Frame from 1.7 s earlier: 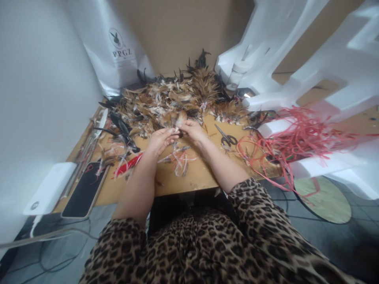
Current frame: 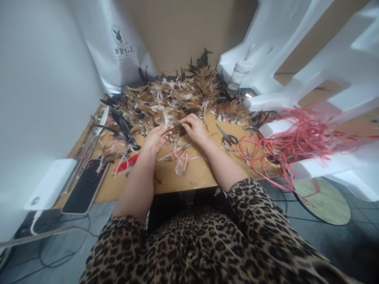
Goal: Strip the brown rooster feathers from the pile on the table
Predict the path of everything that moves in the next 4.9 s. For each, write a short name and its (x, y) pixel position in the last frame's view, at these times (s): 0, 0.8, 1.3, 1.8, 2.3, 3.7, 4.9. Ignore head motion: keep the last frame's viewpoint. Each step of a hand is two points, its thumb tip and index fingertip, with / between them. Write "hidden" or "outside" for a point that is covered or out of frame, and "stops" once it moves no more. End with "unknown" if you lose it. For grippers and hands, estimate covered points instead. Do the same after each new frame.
small bunch of brown feathers: (166, 119) (169, 120) (174, 121) (177, 119) (175, 121) (162, 118) (167, 119)
brown rooster feather: (176, 123) (177, 123) (181, 117) hidden hidden hidden hidden
brown rooster feather: hidden hidden hidden hidden hidden (192, 125) (177, 120)
left hand: (168, 126)/(170, 126) (171, 128)/(171, 128) (175, 132)/(176, 130) (177, 130)/(178, 130) (176, 132)/(177, 131) (165, 124)/(165, 124) (171, 125)/(172, 125)
right hand: (184, 124)/(179, 123) (183, 121)/(183, 123) (187, 115)/(187, 117) (176, 123)/(180, 129) (176, 124)/(180, 129) (195, 127)/(197, 128) (182, 120)/(183, 123)

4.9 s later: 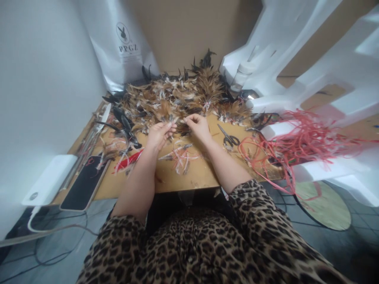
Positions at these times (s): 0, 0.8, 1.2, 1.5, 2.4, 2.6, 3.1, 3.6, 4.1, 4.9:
small bunch of brown feathers: (169, 118) (175, 120) (175, 121) (168, 118) (162, 115) (158, 113) (158, 112) (161, 114) (165, 116) (172, 120)
left hand: (173, 124)/(173, 124) (178, 129)/(179, 128) (179, 129)/(179, 132) (172, 124)/(173, 125) (167, 121)/(167, 123) (157, 118)/(157, 119) (158, 118)/(159, 118) (162, 119)/(163, 120) (168, 122)/(168, 122) (177, 127)/(177, 126)
right hand: (184, 119)/(185, 123) (179, 124)/(181, 126) (179, 126)/(181, 128) (176, 126)/(176, 123) (186, 123)/(186, 123) (185, 128)/(185, 130) (179, 131)/(178, 133) (193, 121)/(190, 120) (193, 141)/(192, 142) (178, 125)/(179, 125)

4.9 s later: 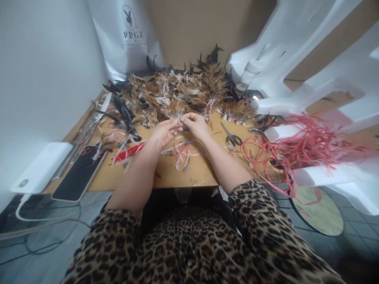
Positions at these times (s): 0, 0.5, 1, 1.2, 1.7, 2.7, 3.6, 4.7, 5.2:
small bunch of brown feathers: (175, 114) (177, 114) (179, 115) (173, 112) (169, 110) (169, 110) (177, 112) (175, 110) (174, 110)
brown rooster feather: hidden hidden hidden hidden (183, 126) (182, 116) hidden hidden hidden
right hand: (181, 119)/(182, 120) (181, 118)/(183, 120) (180, 118)/(185, 123) (184, 119)/(184, 119) (188, 127)/(186, 127) (185, 114)/(187, 118) (183, 116)/(187, 120) (181, 119)/(184, 122) (182, 122)/(183, 125)

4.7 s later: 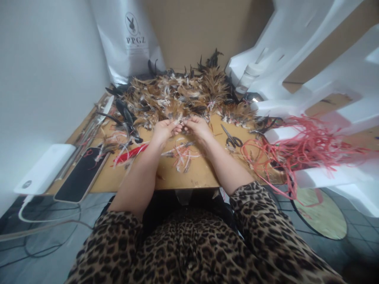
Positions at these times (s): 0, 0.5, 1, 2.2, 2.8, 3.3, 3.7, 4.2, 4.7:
small bunch of brown feathers: (176, 113) (176, 113) (180, 116) (177, 116) (167, 113) (172, 114) (174, 114) stops
left hand: (180, 121)/(180, 125) (180, 121)/(180, 124) (184, 127)/(184, 130) (181, 123)/(181, 124) (169, 116)/(170, 117) (176, 121)/(177, 122) (177, 122)/(178, 122) (178, 124)/(179, 124) (178, 126)/(180, 125)
right hand: (182, 121)/(185, 124) (184, 124)/(184, 127) (182, 122)/(184, 123) (182, 126)/(183, 121) (193, 128)/(191, 129) (199, 128)/(197, 131) (191, 119)/(192, 119) stops

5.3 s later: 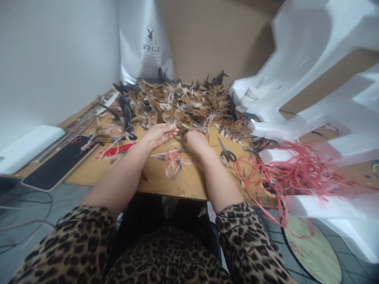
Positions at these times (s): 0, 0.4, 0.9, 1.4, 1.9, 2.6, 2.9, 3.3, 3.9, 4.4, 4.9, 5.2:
right hand: (187, 142)/(185, 144) (183, 125)/(183, 126) (179, 126)/(179, 127) (182, 125)/(184, 126) (177, 130)/(179, 133) (185, 120)/(187, 122) (181, 123)/(183, 125) (184, 122)/(186, 126) (180, 124)/(181, 126) (179, 124)/(182, 126) (187, 129)/(187, 131) (188, 138)/(186, 137)

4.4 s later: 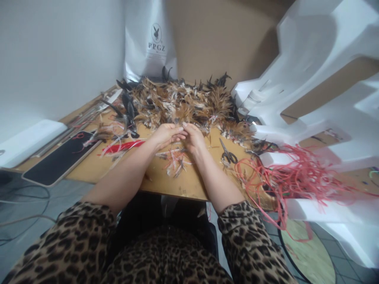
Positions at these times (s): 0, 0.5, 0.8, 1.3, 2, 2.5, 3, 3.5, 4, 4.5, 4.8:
small bunch of brown feathers: (181, 117) (174, 116) (173, 116) (173, 115) (179, 119) (174, 115) (174, 115) (179, 120) (176, 118) (175, 117) (173, 116)
brown rooster feather: hidden hidden hidden hidden hidden hidden hidden hidden (203, 130) (202, 127) (201, 121)
left hand: (185, 129)/(183, 132) (179, 124)/(180, 125) (179, 124)/(179, 125) (178, 124)/(178, 125) (184, 130)/(181, 133) (178, 122)/(180, 122) (179, 125)/(180, 125) (184, 132)/(183, 134) (181, 127)/(180, 130) (180, 127)/(179, 129) (179, 125)/(178, 127)
right hand: (183, 124)/(185, 126) (190, 129)/(190, 131) (190, 139)/(188, 137) (192, 136)/(192, 137) (190, 133)/(192, 133) (186, 128)/(187, 126) (190, 122)/(190, 123) (185, 127)/(186, 127) (206, 128)/(206, 131) (206, 130)/(204, 130) (209, 120)/(207, 117)

